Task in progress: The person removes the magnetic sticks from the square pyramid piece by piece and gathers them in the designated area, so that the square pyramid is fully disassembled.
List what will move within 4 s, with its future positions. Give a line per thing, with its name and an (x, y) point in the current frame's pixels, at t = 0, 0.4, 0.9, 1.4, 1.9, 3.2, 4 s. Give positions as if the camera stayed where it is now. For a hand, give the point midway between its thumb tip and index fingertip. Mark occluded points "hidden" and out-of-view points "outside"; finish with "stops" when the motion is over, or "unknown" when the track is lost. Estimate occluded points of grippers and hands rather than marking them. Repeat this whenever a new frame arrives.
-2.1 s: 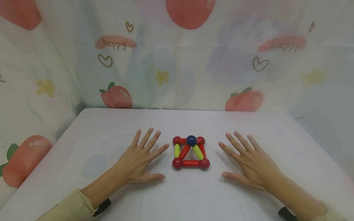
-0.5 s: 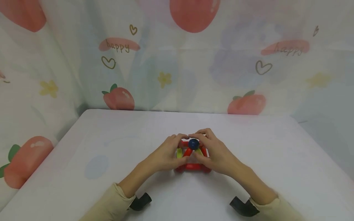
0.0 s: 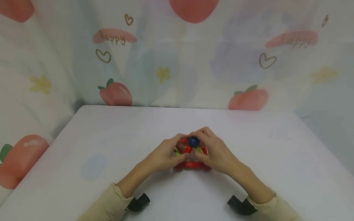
blue magnetic ball: (194, 142) (194, 141) (197, 141) (199, 142) (203, 139) (262, 129) (262, 134)
right hand: (198, 145) (198, 144) (199, 143) (201, 143) (207, 141) (263, 128) (264, 134)

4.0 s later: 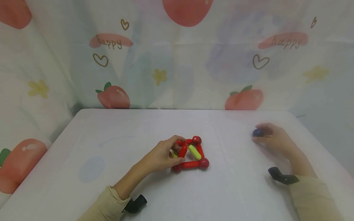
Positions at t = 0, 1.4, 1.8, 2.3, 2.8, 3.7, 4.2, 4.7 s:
red magnetic stick: (183, 152) (179, 150) (172, 149) (161, 155) (159, 157) (137, 137) (137, 133) (137, 133)
left hand: (191, 150) (188, 150) (181, 151) (171, 157) (168, 158) (145, 136) (143, 133) (146, 130)
right hand: (259, 132) (207, 161) (205, 161) (205, 161) (205, 161) (207, 162) stops

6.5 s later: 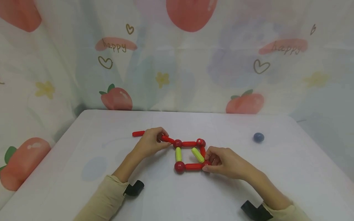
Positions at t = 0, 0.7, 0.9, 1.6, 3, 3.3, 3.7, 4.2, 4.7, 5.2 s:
red magnetic stick: (168, 139) (166, 141) (165, 142) (152, 141) (138, 141) stops
yellow-green magnetic stick: (198, 155) (198, 155) (198, 155) (198, 155) hidden (198, 156) (198, 155) (198, 156) (218, 161) (217, 161)
left hand: (176, 141) (174, 142) (173, 144) (160, 142) (145, 142) (156, 144) (188, 159) (194, 165) stops

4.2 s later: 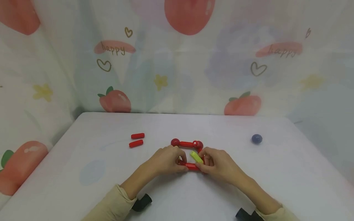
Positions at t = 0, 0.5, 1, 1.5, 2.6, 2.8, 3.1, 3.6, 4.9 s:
magnetic stick-and-ball structure: (189, 157) (189, 156) (187, 155) (187, 155) (186, 155) (186, 155) (187, 155) (187, 157) (170, 183)
yellow-green magnetic stick: (197, 158) (215, 163) (215, 163) (216, 159) (253, 144) (250, 143) (247, 144) (232, 139) (153, 135)
red magnetic stick: (196, 144) (195, 143) (192, 142) (192, 142) (192, 142) (192, 142) (191, 143) (192, 144) (178, 171)
red magnetic ball: (199, 145) (198, 145) (195, 144) (194, 144) (195, 144) (195, 144) (195, 144) (195, 146) (182, 169)
red magnetic stick: (186, 144) (185, 144) (183, 144) (182, 144) (182, 144) (182, 144) (182, 143) (183, 145) (167, 167)
left hand: (192, 167) (192, 167) (191, 167) (191, 166) (191, 166) (191, 167) (190, 166) (190, 169) (170, 199)
right hand: (205, 163) (218, 166) (217, 165) (219, 160) (252, 145) (249, 145) (246, 145) (232, 140) (160, 137)

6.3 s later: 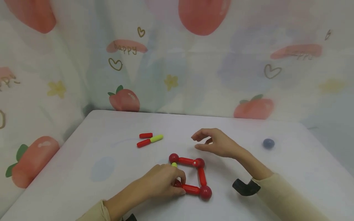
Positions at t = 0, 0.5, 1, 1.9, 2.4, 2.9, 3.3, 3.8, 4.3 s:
magnetic stick-and-ball structure: (189, 175) (196, 168) (198, 170) (196, 168) (196, 168) (197, 168) (196, 168) (195, 170) (195, 171)
red magnetic stick: (197, 163) (204, 157) (203, 156) (182, 144) (151, 149) (148, 152) stops
red magnetic ball: (200, 163) (207, 158) stops
red magnetic stick: (186, 161) (193, 155) stops
left hand: (190, 190) (198, 181) (212, 157) (187, 146) (156, 151) (152, 153) (158, 151) (201, 154) (204, 157)
right hand: (200, 143) (214, 158) (213, 157) (212, 157) stops

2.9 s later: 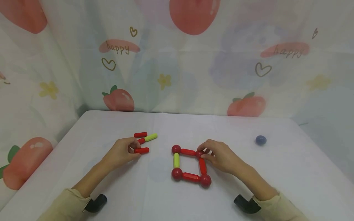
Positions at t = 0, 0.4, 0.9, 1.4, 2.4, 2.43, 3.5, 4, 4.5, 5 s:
magnetic stick-and-ball structure: (190, 165) (190, 165) (189, 168) (189, 168) (196, 174) (197, 175) (196, 174) (196, 174) (200, 175) (201, 174)
red magnetic ball: (200, 154) (200, 154) (200, 156) (201, 155) (206, 150) (205, 150) (265, 147) (266, 149) stops
red magnetic stick: (188, 152) (188, 152) (188, 153) (189, 153) (193, 152) (193, 152) (190, 151) (191, 151) (195, 148) (188, 145)
left hand: (146, 152) (152, 150) (195, 152) (198, 155) (202, 155) (202, 155) (200, 153) (200, 154) (203, 151) (196, 145)
right hand: (206, 155) (206, 155) (205, 157) (205, 157) (210, 152) (210, 151) (267, 146) (269, 149) (254, 152) (225, 184)

